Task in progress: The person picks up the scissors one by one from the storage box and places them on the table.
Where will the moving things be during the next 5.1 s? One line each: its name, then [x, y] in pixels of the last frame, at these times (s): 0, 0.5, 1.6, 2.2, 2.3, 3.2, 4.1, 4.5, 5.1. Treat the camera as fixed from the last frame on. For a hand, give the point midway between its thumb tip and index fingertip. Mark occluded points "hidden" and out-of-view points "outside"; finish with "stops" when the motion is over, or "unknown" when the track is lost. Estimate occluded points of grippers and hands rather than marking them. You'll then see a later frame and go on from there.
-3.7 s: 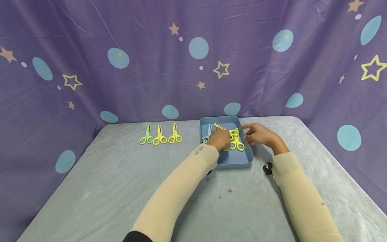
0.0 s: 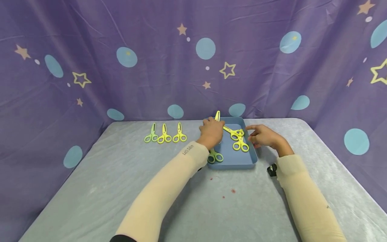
yellow scissors: [217, 119] [200, 115] [192, 124] [192, 126] [192, 126] hidden [193, 135] stops
light blue scissors: [214, 134] [214, 134] [214, 134] [214, 134] [214, 134] [214, 134] [216, 128] [217, 126] [219, 127]
left hand: [218, 126] [201, 121] [193, 131] [194, 133] [194, 133] [205, 122] [217, 130] [216, 137] [224, 144]

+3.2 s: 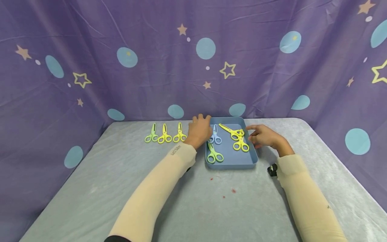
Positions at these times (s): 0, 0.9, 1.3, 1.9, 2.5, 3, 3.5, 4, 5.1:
light blue scissors: [215, 136] [216, 129] [216, 126] [219, 128] [222, 130] [222, 132] [223, 132] [224, 128] [199, 126]
left hand: [205, 122] [217, 130] [217, 137] [224, 144] [223, 138] [225, 141] [226, 141] [225, 139] [198, 137]

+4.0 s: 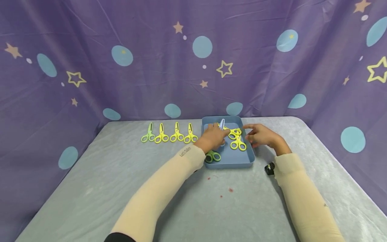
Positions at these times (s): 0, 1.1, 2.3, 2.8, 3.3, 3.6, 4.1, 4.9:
light blue scissors: [221, 127] [196, 125] [189, 144] [190, 146] stops
left hand: [222, 138] [195, 136] [189, 156] [191, 159] [192, 160] [192, 161] [192, 160] [213, 142]

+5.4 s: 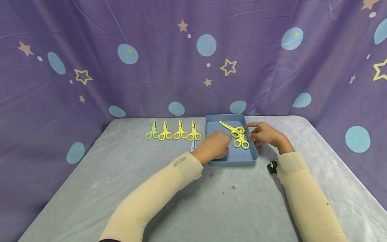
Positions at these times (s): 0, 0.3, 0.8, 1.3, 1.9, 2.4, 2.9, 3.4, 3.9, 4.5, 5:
light green scissors: [211, 141] [209, 137] [210, 139] [211, 139] [219, 136] [228, 152] [228, 152] [222, 134] [223, 134] [226, 129] [225, 123]
left hand: [223, 145] [222, 148] [223, 150] [225, 152] [230, 152] [227, 148] [223, 143] [225, 145] [227, 146] [230, 142] [228, 135]

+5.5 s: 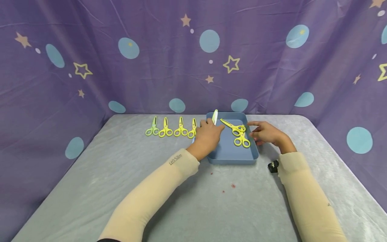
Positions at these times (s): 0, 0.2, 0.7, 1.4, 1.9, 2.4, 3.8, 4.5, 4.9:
light green scissors: [215, 119] [208, 119] [191, 124] [181, 134] [180, 138] [181, 140] hidden [182, 145] [182, 145]
left hand: [216, 131] [209, 130] [191, 133] [181, 143] [181, 150] [180, 153] [201, 133] [220, 126] [228, 130]

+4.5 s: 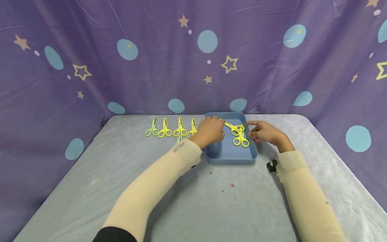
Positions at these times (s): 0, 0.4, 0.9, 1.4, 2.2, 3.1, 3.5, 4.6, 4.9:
yellow scissors: [232, 126] [232, 126] [224, 122] [227, 124] [222, 127] [224, 144] stops
left hand: [219, 126] [227, 130] [235, 133] [237, 140] [228, 142] [222, 140] [221, 134] [225, 137] [224, 136]

